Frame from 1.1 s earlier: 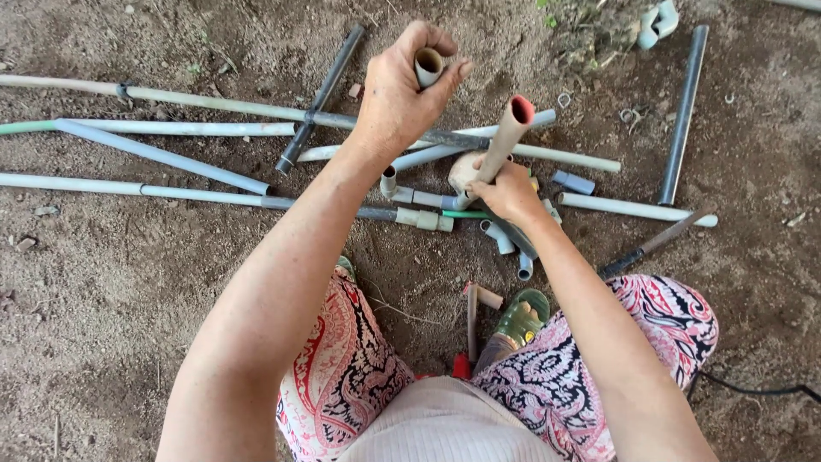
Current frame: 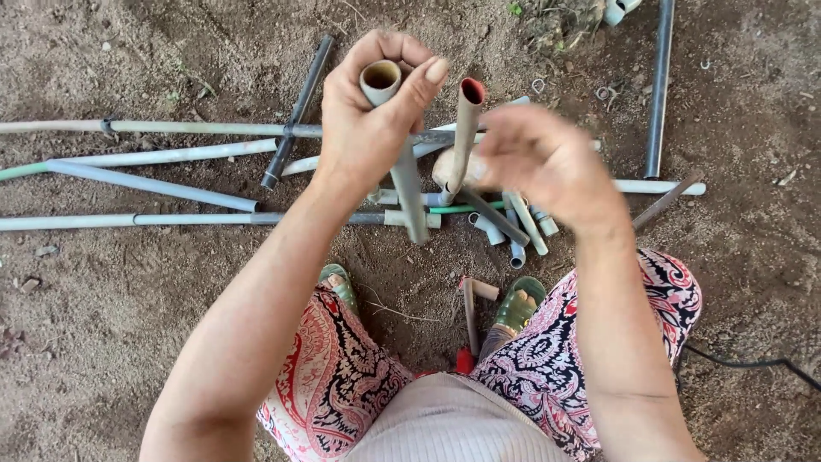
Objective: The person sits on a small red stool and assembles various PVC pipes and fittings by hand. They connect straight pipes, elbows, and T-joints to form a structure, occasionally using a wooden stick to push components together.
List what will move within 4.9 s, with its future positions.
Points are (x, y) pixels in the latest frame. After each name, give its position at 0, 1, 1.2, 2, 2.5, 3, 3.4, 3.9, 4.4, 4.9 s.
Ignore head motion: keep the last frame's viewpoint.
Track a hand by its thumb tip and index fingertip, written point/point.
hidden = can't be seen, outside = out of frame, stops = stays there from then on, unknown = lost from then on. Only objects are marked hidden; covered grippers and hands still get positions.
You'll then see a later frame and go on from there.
light grey straight PVC pipe: (402, 160) (581, 134) (589, 152) (583, 152) (563, 133) stops
left hand: (444, 68)/(426, 72) (468, 290)/(473, 247) (467, 286)/(473, 244) (463, 276)/(474, 230) (471, 277)/(474, 238) (467, 270)/(474, 231) (473, 272)/(469, 230) (458, 292)/(467, 271) (467, 274)/(476, 266) (302, 223)/(294, 209)
right hand: (484, 171)/(476, 128) (560, 162)/(569, 133) (561, 172)/(562, 147) (569, 169)/(558, 165) (542, 142)/(549, 120) (524, 160)/(539, 152) (527, 109)/(527, 97) (520, 108)/(522, 77) unknown

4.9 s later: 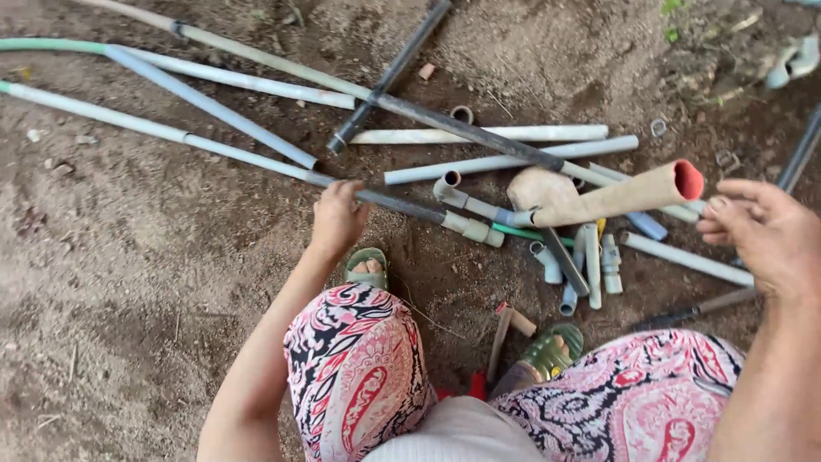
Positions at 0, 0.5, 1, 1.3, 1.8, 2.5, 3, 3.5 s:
dark grey straight pipe: (382, 200) (382, 210) (415, 236) (476, 226) (578, 266) (567, 252) (507, 270) (501, 304)
grey-green stepped pipe coupling: (473, 230) (470, 239) (540, 276) (599, 277) (732, 255) (772, 228) (744, 223) outside
long pale blue pipe with green hose end: (185, 137) (185, 137) (171, 151) (203, 177) stops
left hand: (367, 204)/(362, 186) (359, 205)/(369, 196) (397, 238)/(401, 228) (470, 237)/(472, 222) (536, 297)/(523, 251) (502, 280)/(501, 236) (493, 266)/(493, 225) (668, 238)/(646, 130)
right hand: (713, 203)/(718, 188) (702, 222)/(699, 208) (732, 230)/(728, 213) (748, 242)/(743, 226) outside outside outside outside

